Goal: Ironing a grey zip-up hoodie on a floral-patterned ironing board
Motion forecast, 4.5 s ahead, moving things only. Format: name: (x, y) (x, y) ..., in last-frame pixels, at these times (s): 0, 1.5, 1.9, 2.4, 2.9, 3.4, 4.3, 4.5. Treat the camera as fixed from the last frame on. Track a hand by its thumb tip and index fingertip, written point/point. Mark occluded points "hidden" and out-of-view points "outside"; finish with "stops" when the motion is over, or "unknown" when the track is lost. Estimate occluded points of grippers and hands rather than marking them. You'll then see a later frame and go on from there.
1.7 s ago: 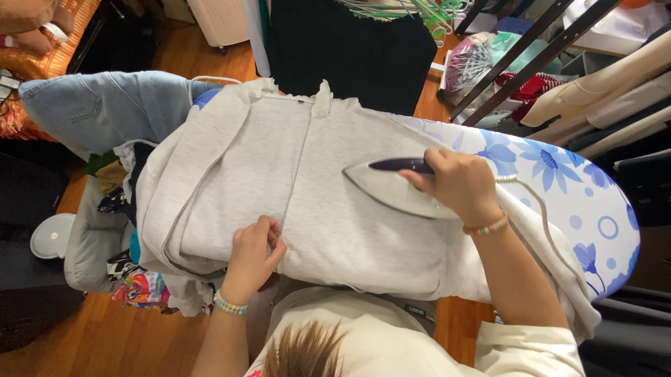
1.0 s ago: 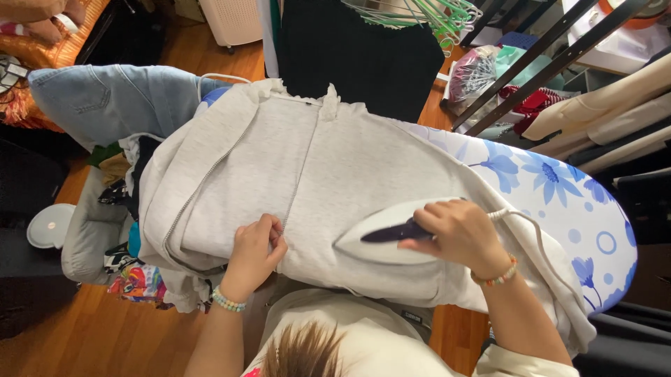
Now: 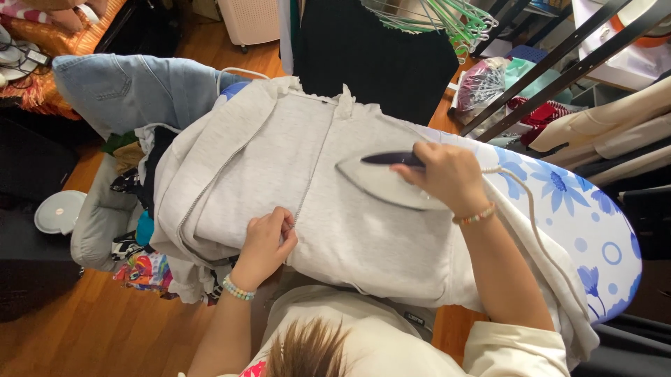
white and purple steam iron: (396, 177) (356, 236) (369, 205) (392, 160) (383, 244) (391, 263) outside outside
left hand: (292, 232)/(292, 227) (279, 231)/(283, 228) (280, 233)/(284, 230) (286, 234)/(288, 228) (290, 233)/(290, 226) (317, 224)/(303, 204) (373, 247)/(380, 210) unknown
right hand: (397, 169)/(424, 160) (351, 251)/(377, 232) (367, 207)/(395, 194) (391, 149)/(421, 145) (380, 255)/(407, 241) (392, 275)/(419, 259) outside outside

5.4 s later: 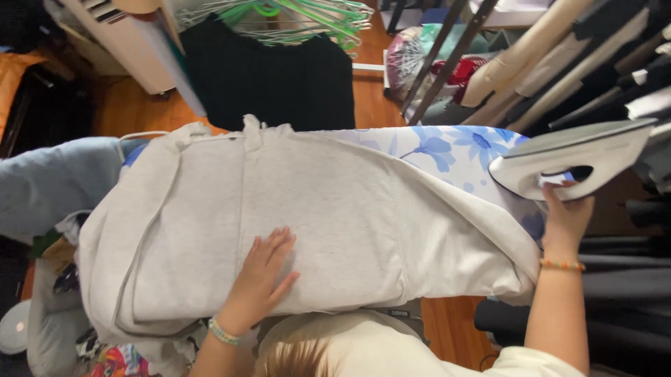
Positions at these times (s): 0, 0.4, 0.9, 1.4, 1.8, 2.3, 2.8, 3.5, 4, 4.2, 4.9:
white and purple steam iron: (571, 162) (553, 164) stops
light grey zip-up hoodie: (273, 222) (273, 222) (278, 227) (270, 214) (268, 192) (262, 210) (265, 218) stops
left hand: (293, 271)/(292, 238) (165, 226)/(124, 198) (162, 193)/(138, 193) (141, 151)/(124, 150) (131, 118)/(114, 116) (183, 169)/(163, 163) (230, 203)/(214, 200) (232, 247)/(224, 252) (232, 257)/(226, 262) stops
right hand: (547, 185)/(569, 185) (478, 203)/(492, 194) (380, 156)/(390, 157) (363, 105)/(374, 107) (348, 66)/(355, 65) (351, 150)/(361, 144) (385, 168)/(362, 162) (399, 233)/(393, 205) (371, 266)/(381, 263) (359, 279)/(383, 264) (393, 271)/(401, 272)

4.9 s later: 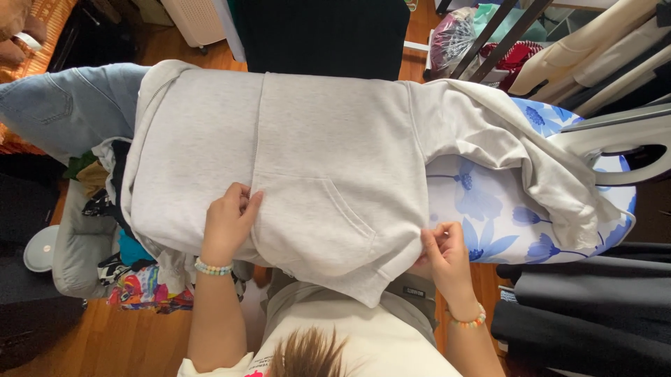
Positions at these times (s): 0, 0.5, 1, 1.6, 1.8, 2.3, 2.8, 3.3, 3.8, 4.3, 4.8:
white and purple steam iron: (616, 147) (616, 147) (616, 147) (616, 147) (616, 147) (616, 147) (616, 147) (616, 147) (617, 133) (536, 0) (317, 124)
light grey zip-up hoodie: (296, 171) (298, 170) (294, 172) (294, 170) (295, 171) (302, 173) (298, 173) (297, 171) (293, 171) (288, 172) (283, 179)
left hand: (259, 194)/(252, 200) (262, 196)/(252, 200) (260, 197)/(251, 200) (257, 195)/(252, 198) (255, 194)/(252, 197) (266, 186)/(258, 187) (262, 218)/(250, 216) (259, 225)/(252, 232) stops
right hand: (424, 233)/(432, 236) (387, 266)/(394, 280) (394, 269)/(401, 279) (437, 194)/(435, 172) (433, 156)/(413, 136) (448, 122)/(431, 109) (458, 169)/(443, 147) (599, 174)/(626, 180) (650, 136)/(645, 141) outside (294, 118)/(327, 102)

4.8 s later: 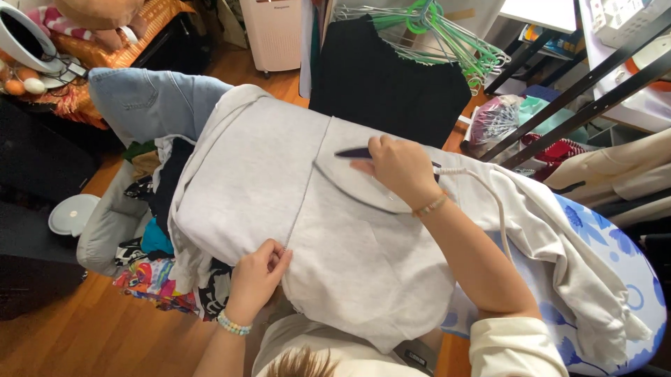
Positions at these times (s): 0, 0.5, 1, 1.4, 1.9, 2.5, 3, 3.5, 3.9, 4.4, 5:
white and purple steam iron: (369, 176) (363, 174) (395, 154) (402, 217) (417, 215) (422, 197) (431, 170) (381, 210) (422, 182) (411, 186) (363, 230)
light grey zip-up hoodie: (325, 218) (323, 218) (329, 217) (328, 215) (330, 215) (331, 215) (331, 216) (326, 214) (332, 214) (335, 215) (311, 219)
left hand: (291, 254)/(283, 263) (290, 253)/(283, 262) (290, 253)/(282, 264) (291, 253)/(283, 264) (291, 253)/(283, 264) (291, 253)/(284, 266) (291, 252)/(284, 264) (291, 253)/(284, 266) (290, 252)/(283, 265) (291, 269)/(284, 272) (289, 316)/(296, 299)
right hand: (351, 166)/(385, 160) (349, 160)/(379, 152) (378, 132)/(404, 130) (386, 194)/(418, 202) (411, 192)/(436, 196) (419, 174)/(441, 174) (440, 148)/(451, 136) (383, 194)/(384, 175) (430, 164)/(439, 153) (408, 177)/(430, 163) (345, 214)/(378, 216)

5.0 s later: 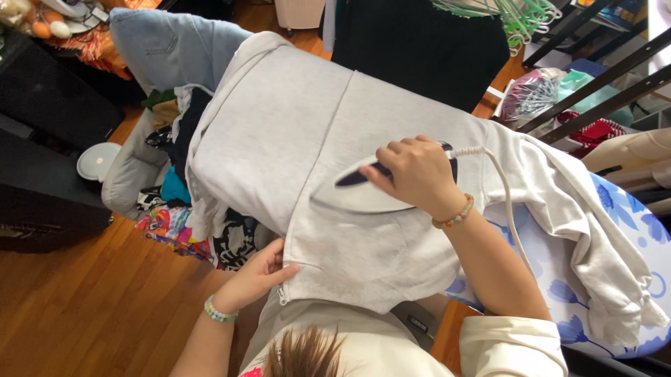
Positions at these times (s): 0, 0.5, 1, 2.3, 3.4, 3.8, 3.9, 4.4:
white and purple steam iron: (377, 184) (372, 176) (383, 187) (444, 177) outside outside outside outside
light grey zip-up hoodie: (325, 173) (316, 162) (327, 174) (342, 174) (371, 164) (371, 175) (367, 162) (359, 162)
left hand: (297, 263)/(305, 249) (310, 260)/(310, 238) (310, 269)/(311, 241) (310, 277)/(317, 256) (340, 261)/(342, 263) (579, 211)/(589, 212) (605, 227)/(619, 228) (636, 286)/(642, 280)
right hand: (361, 167)/(394, 172) (359, 154)/(387, 160) (372, 166)/(394, 167) (447, 149)/(471, 156) outside outside outside outside

